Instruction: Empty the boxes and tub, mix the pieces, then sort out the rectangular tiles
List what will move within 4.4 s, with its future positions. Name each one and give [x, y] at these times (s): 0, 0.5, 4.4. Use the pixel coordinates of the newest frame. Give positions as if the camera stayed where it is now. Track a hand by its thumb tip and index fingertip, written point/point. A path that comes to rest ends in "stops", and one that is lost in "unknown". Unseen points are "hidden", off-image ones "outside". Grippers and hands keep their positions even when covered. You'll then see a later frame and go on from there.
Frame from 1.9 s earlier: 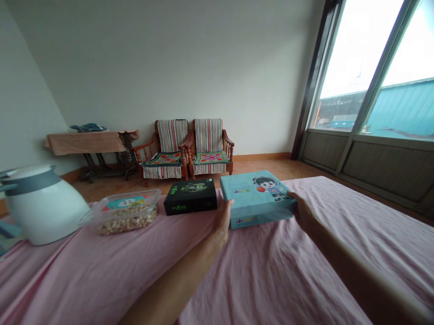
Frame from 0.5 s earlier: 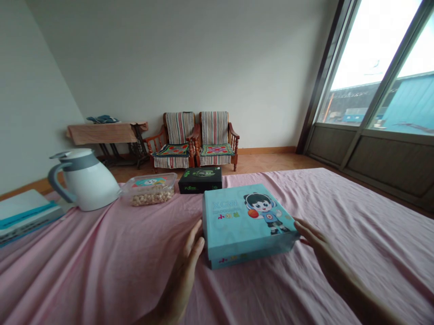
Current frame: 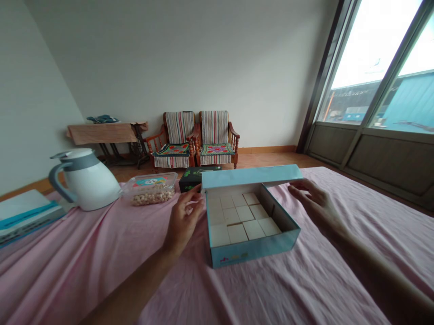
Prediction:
light blue cartoon cardboard box: [250, 219] [250, 218] [205, 185]
pile of cream rectangular tiles: [241, 221] [241, 221] [196, 195]
left hand: [204, 199]/[204, 190] [213, 187]/[211, 195] [169, 164]/[174, 166]

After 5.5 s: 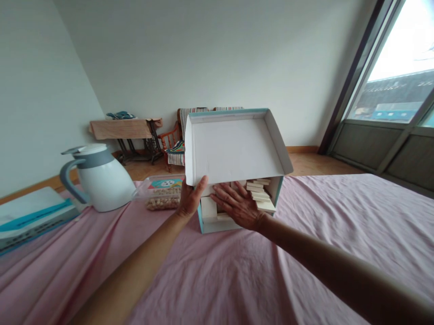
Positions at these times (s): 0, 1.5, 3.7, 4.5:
light blue cartoon cardboard box: [236, 176] [238, 181] [239, 173] [265, 175]
pile of cream rectangular tiles: [237, 200] [237, 231] [237, 249] [242, 252]
left hand: [205, 176]/[204, 171] [209, 184]/[203, 179] [196, 165]/[197, 170] [216, 195]/[215, 184]

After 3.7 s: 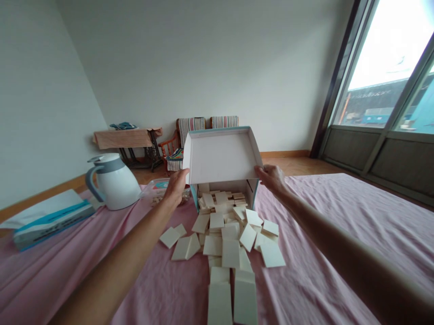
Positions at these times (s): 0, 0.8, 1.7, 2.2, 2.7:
light blue cartoon cardboard box: [222, 173] [237, 172] [239, 144] [298, 147] [314, 180]
left hand: [190, 168]/[191, 172] [203, 186]/[203, 180] [204, 152]/[204, 153] [208, 171]/[210, 169] [195, 213]/[195, 210]
right hand: [254, 168]/[258, 173] [276, 184]/[273, 190] [281, 151]/[281, 162] [342, 154]/[331, 159] [337, 181]/[337, 186]

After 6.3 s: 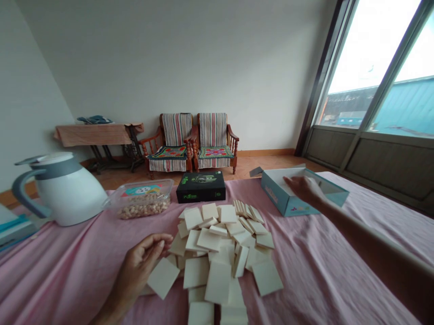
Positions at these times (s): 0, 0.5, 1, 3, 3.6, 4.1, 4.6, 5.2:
light blue cartoon cardboard box: [302, 190] [312, 191] [309, 188] [314, 193] stops
pile of cream rectangular tiles: [218, 251] [218, 251] [218, 251] [218, 251] [216, 251] [215, 264] [212, 267] [210, 269]
left hand: [169, 242]/[171, 240] [168, 244]/[171, 243] [168, 246]/[172, 244] [183, 202]/[181, 195] [220, 228]/[220, 208] [165, 256]/[178, 242] [183, 286]/[202, 250] [160, 270]/[172, 253]
right hand: [288, 182]/[291, 186] [295, 195]/[295, 195] [294, 193]/[294, 190] unknown

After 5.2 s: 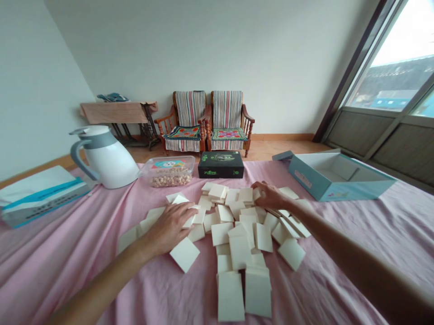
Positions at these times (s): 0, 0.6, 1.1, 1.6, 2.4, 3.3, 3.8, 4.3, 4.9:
pile of cream rectangular tiles: [231, 229] [226, 228] [228, 229] [226, 232] [219, 233] stops
left hand: [191, 225]/[200, 214] [199, 201]/[201, 190] [203, 201]/[204, 195] [179, 217]/[187, 207] [255, 310]/[269, 274] [230, 280]/[235, 254] [246, 313]/[258, 269] [233, 276]/[231, 244] [204, 236]/[201, 223]
right hand: [256, 202]/[251, 191] [216, 245]/[208, 222] [266, 210]/[255, 201] [265, 205]/[262, 190] [280, 217]/[279, 195] [232, 221]/[224, 204] [204, 202]/[208, 188] [204, 203]/[200, 197] [244, 200]/[241, 188]

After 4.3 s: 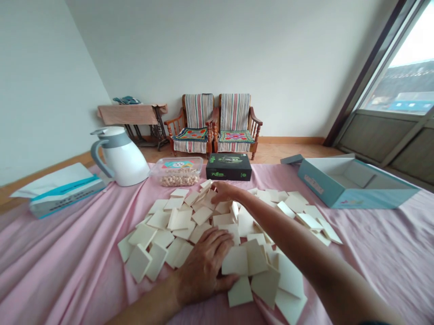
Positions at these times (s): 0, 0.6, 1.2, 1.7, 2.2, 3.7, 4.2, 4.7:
left hand: [241, 279]/[239, 247] [212, 237]/[210, 223] [230, 242]/[239, 230] [223, 233]/[231, 229] [183, 210]/[186, 196] [192, 221]/[198, 216] stops
right hand: [212, 204]/[208, 198] [252, 203]/[248, 190] [236, 206]/[233, 192] [236, 196]/[233, 191] unknown

